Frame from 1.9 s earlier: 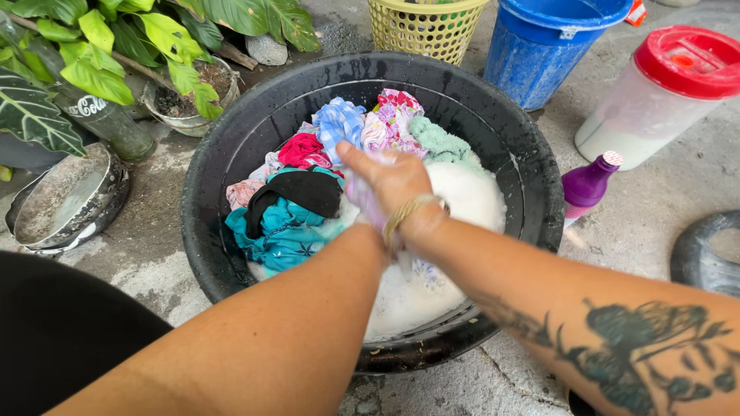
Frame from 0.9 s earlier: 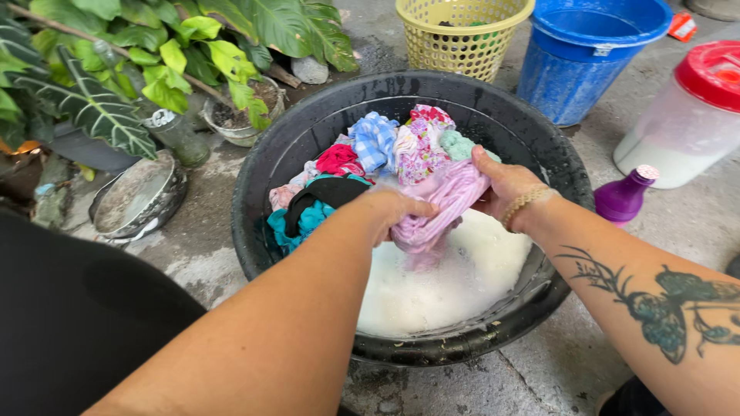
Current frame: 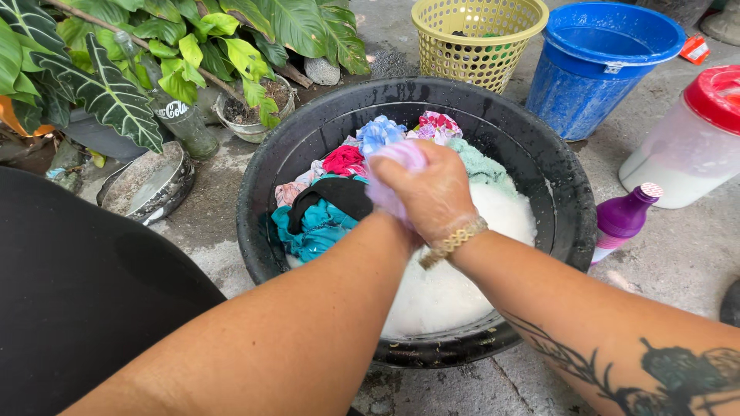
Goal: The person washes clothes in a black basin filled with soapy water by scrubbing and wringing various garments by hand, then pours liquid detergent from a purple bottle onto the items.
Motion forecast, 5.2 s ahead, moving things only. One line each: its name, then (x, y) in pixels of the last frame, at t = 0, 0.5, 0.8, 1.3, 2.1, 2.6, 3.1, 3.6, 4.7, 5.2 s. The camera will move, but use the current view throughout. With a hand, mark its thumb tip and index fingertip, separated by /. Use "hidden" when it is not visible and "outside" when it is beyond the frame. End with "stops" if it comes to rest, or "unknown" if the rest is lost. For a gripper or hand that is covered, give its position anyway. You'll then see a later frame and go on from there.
pink striped garment: (391, 179) (456, 221) (456, 201) (445, 202) (461, 177) (463, 254) (460, 213) (441, 213) (452, 278) (445, 188)
left hand: (429, 152)/(463, 161) (490, 168)/(478, 169) (454, 168)/(459, 144) (492, 221)/(474, 211) (417, 115)/(454, 146) (451, 175)/(463, 195) (479, 174)/(472, 195) (444, 158)/(455, 167) (431, 187)/(446, 178) (467, 110)/(474, 124)
right hand: (388, 164)/(391, 161) (480, 203)/(471, 177) (480, 189)/(471, 188) (431, 155)/(437, 167) (497, 101)/(481, 118) (451, 154)/(453, 169) (515, 161)/(523, 171) (472, 187)/(446, 194) (422, 171)/(423, 184) (485, 161)/(468, 165)

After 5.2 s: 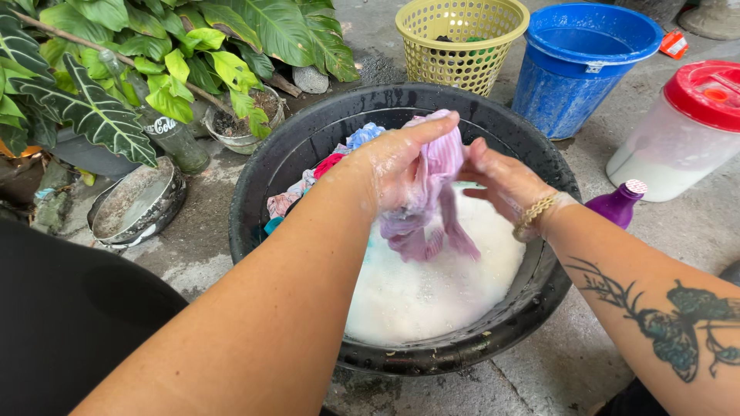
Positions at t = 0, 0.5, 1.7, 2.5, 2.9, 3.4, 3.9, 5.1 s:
pink striped garment: (430, 191) (454, 187) (432, 153) (440, 175) (494, 221) (453, 133) (454, 160) (444, 167)
left hand: (448, 113)/(457, 126) (404, 133)/(441, 147) (343, 83)/(423, 105) (413, 182)/(413, 189) (467, 181)/(469, 190) (373, 15)/(458, 55) (358, 65)/(457, 102) (395, 117)/(429, 132)
right hand: (469, 161)/(454, 166) (459, 119)/(445, 126) (508, 133)/(506, 134) (373, 177)/(381, 200) (410, 171)/(410, 180) (506, 120)/(507, 133) (474, 205)/(463, 194) (508, 138)/(522, 158)

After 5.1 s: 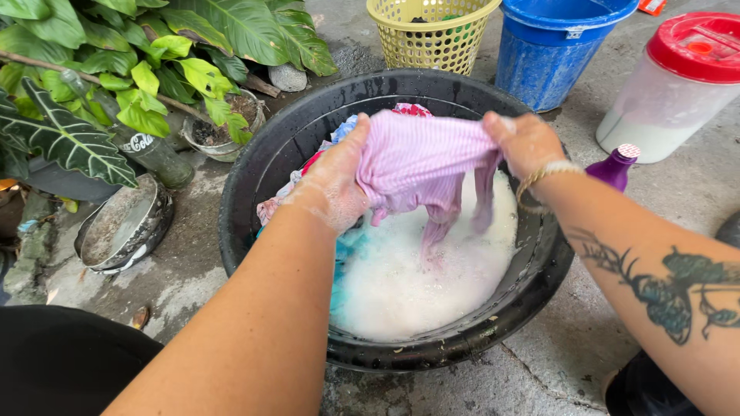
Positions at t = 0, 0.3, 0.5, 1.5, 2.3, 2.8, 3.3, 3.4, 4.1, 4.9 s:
pink striped garment: (425, 159) (443, 216) (413, 246) (366, 221) (425, 163) (422, 136) (416, 113) (416, 113) (420, 142) (407, 164)
left hand: (368, 114)/(405, 126) (428, 212)/(420, 221) (442, 267)/(430, 275) (354, 169)/(379, 179) (401, 99)/(434, 130) (384, 121)/(389, 109) (336, 121)/(345, 107) (338, 121)/(346, 107) (375, 117)/(373, 117) (386, 104)/(370, 110)
right hand: (487, 123)/(504, 141) (469, 201)/(464, 191) (431, 285)/(417, 269) (354, 178)/(374, 200) (492, 142)/(481, 174) (525, 180)/(508, 181) (583, 92)/(559, 99) (589, 87)/(561, 95) (590, 126)/(571, 138) (503, 192)/(502, 188)

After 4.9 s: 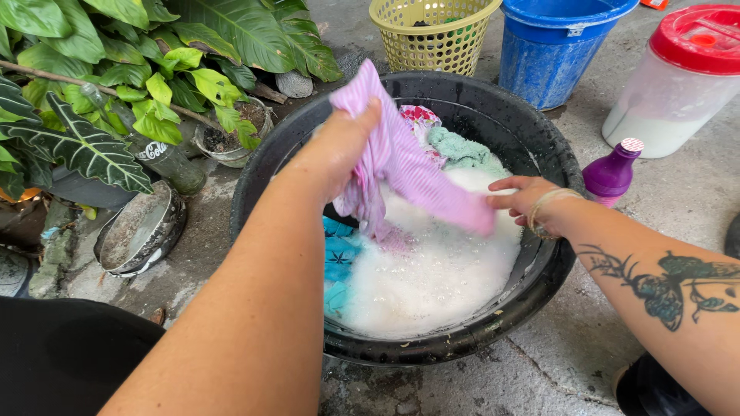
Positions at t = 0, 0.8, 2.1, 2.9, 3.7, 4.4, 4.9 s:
pink striped garment: (399, 162) (407, 160) (360, 195) (380, 183) (409, 163) (412, 178) (414, 182)
purple detergent bottle: (608, 178) (605, 179) (341, 184) (435, 176) (564, 114) (608, 168) (603, 170)
left hand: (375, 106)/(363, 112) (397, 138)/(403, 121) (347, 164)/(363, 148) (366, 154)/(372, 140) (390, 144)/(412, 127) (398, 161)/(415, 143) (407, 163)/(420, 152)
right hand: (494, 187)/(494, 183) (576, 196)/(620, 172) (455, 170)/(429, 141) (483, 181)/(462, 151) (566, 144)/(548, 105) (585, 192)/(620, 170) (501, 116)/(486, 122)

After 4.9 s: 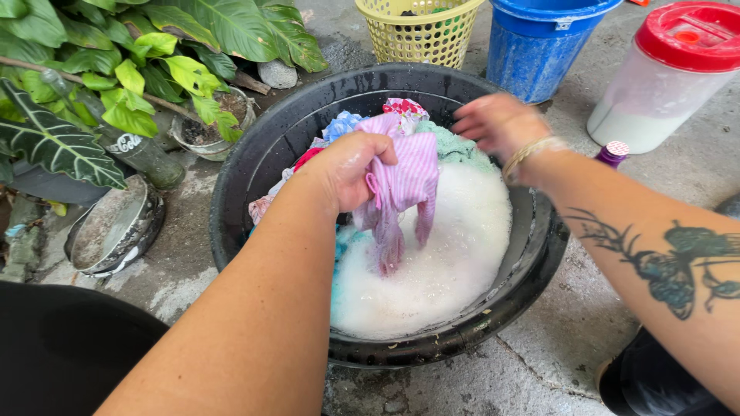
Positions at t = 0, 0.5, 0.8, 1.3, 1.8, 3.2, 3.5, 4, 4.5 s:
pink striped garment: (402, 179) (404, 173) (416, 189) (408, 177) (405, 267) (411, 243) (392, 270) (393, 261) (406, 174)
left hand: (395, 159)/(409, 148) (362, 147)/(342, 157) (367, 186)/(387, 192) (370, 131)/(385, 136) (410, 178)/(428, 189) (399, 171)/(415, 178) (409, 171)/(425, 179) (396, 164)/(413, 173) (350, 114)/(387, 120)
right hand: (493, 111)/(478, 117) (446, 136)/(437, 148) (436, 141)/(433, 152) (448, 166)/(445, 177) (364, 186)/(370, 196) (375, 172)/(377, 178) (345, 200)/(348, 204) (366, 187)/(364, 184) (451, 162)/(447, 173)

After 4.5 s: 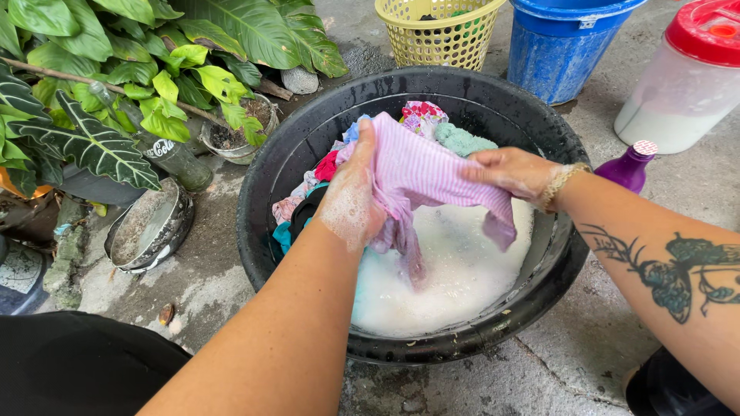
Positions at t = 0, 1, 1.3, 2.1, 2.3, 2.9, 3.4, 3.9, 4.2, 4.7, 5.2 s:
pink striped garment: (422, 179) (417, 244) (420, 166) (428, 232) (414, 275) (410, 189) (431, 249) (415, 199) (418, 178) (411, 203) (410, 269)
left hand: (367, 121)/(403, 127) (390, 163)/(424, 167) (345, 121)/(389, 120) (403, 178)/(432, 180) (391, 176)/(422, 175) (357, 128)/(388, 127) (394, 168)/(421, 166) (386, 142)/(423, 143) (399, 142)/(384, 148) (392, 141)/(406, 146) (394, 164)/(419, 160)
right hand: (467, 167)/(463, 178) (390, 182)/(395, 186) (483, 127)/(474, 152) (401, 173)/(404, 183) (366, 198)/(372, 203) (451, 183)/(445, 190) (385, 171)/(386, 175) (438, 152)/(444, 162) (460, 148)/(454, 167) (390, 142)/(386, 144) (366, 197)/(375, 200)

